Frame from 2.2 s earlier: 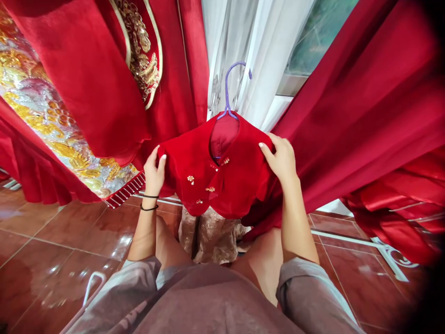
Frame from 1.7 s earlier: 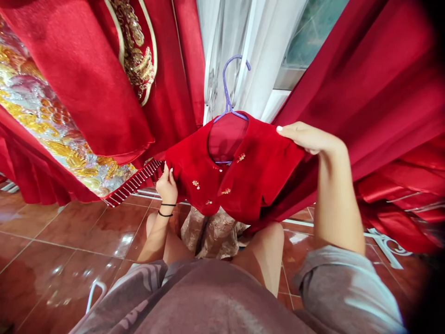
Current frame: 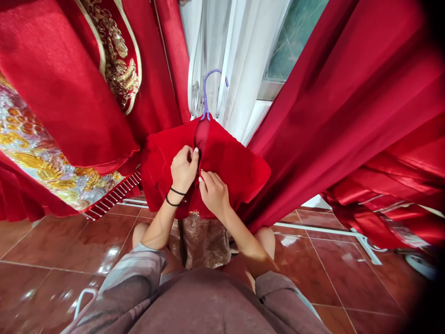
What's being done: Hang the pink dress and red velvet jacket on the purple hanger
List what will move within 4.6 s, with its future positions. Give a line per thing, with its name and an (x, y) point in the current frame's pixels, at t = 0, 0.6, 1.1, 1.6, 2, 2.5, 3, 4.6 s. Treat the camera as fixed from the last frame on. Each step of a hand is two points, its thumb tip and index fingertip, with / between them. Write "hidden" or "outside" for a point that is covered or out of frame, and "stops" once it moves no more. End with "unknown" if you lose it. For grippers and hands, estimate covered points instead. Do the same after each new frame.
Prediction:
red velvet jacket: (205, 167) (209, 180) (209, 185) (206, 185) (203, 177) (207, 176) stops
left hand: (194, 150)/(193, 158) (183, 156)/(179, 138) (182, 140)/(173, 156) (186, 140)/(184, 132) (176, 129)/(169, 143) (189, 180)/(192, 175) (208, 185)/(204, 186) (193, 166)/(207, 173)
right hand: (204, 180)/(198, 173) (225, 159)/(233, 141) (242, 132)/(237, 143) (234, 130)/(232, 131) (231, 123)/(234, 137) unknown

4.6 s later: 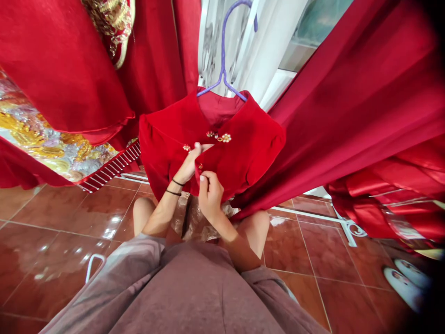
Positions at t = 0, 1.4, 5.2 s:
red velvet jacket: (214, 153) (209, 151) (262, 233)
pink brocade dress: (197, 221) (197, 221) (200, 186)
left hand: (197, 141)/(212, 151) (180, 150)/(179, 149) (142, 122)/(142, 121)

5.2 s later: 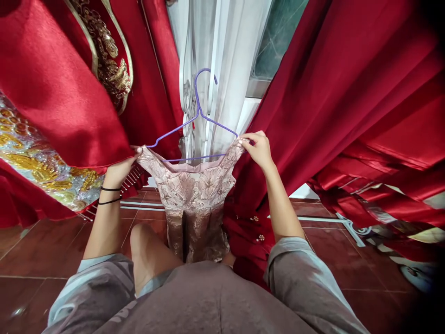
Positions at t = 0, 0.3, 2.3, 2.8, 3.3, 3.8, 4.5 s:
pink brocade dress: (195, 199) (198, 201) hidden hidden (195, 228) (196, 221) (201, 205)
left hand: (140, 151)/(139, 150) (136, 172)/(135, 171) unknown
right hand: (239, 140)/(237, 137) (246, 145)/(245, 142) unknown

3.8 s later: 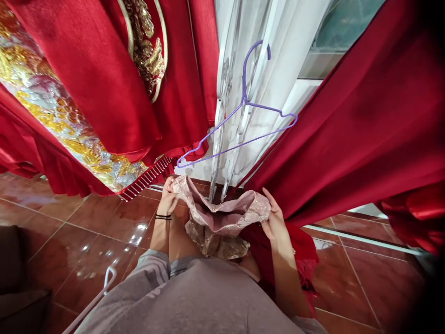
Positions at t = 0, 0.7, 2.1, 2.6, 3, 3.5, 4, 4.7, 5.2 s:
red velvet jacket: (289, 258) (289, 258) (289, 258) (267, 246) (253, 238) (241, 232) (254, 209) (283, 221) (302, 232)
pink brocade dress: (219, 223) (229, 210) (225, 206) (217, 194) stops
left hand: (182, 191)/(175, 182) (183, 149)/(175, 149) (179, 134)/(180, 132) (166, 178)/(169, 179) (176, 206)/(176, 204) (229, 230)/(231, 203) (209, 217)/(211, 202) (243, 247)/(244, 225) (252, 248)/(256, 241)
right hand: (259, 205)/(263, 190) (263, 200)/(266, 180) (294, 138)/(294, 125) unknown

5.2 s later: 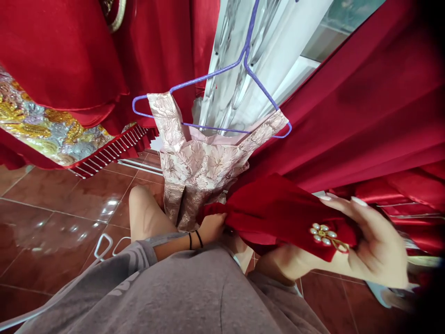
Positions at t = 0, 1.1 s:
red velvet jacket: (278, 215) (287, 225)
left hand: (228, 225)/(232, 219) (217, 211)/(219, 209)
right hand: (314, 231)/(337, 199) (362, 240)/(364, 221)

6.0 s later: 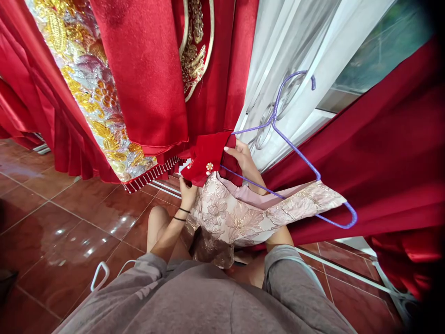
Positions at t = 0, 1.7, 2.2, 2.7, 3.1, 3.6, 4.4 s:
red velvet jacket: (207, 158) (212, 168) (206, 168) (216, 170) (217, 169) (229, 173) (246, 182)
pink brocade dress: (229, 218) (248, 216) (248, 213) (242, 213) (242, 217) (234, 216) (234, 216)
purple hanger: (273, 121) (272, 122) (269, 121) (265, 120) (263, 120) (273, 119) (273, 119)
left hand: (198, 180)/(188, 175) (282, 194)/(284, 179) (277, 182)/(270, 187) (269, 178)/(267, 181) (268, 175)/(263, 177) (272, 169)/(267, 177) (274, 122)/(269, 134)
right hand: (223, 147)/(222, 143) (290, 184)/(290, 185) (291, 193)/(287, 190) (331, 183)/(330, 180) (362, 176)/(356, 175) (256, 195)/(259, 196) (246, 216)/(251, 203)

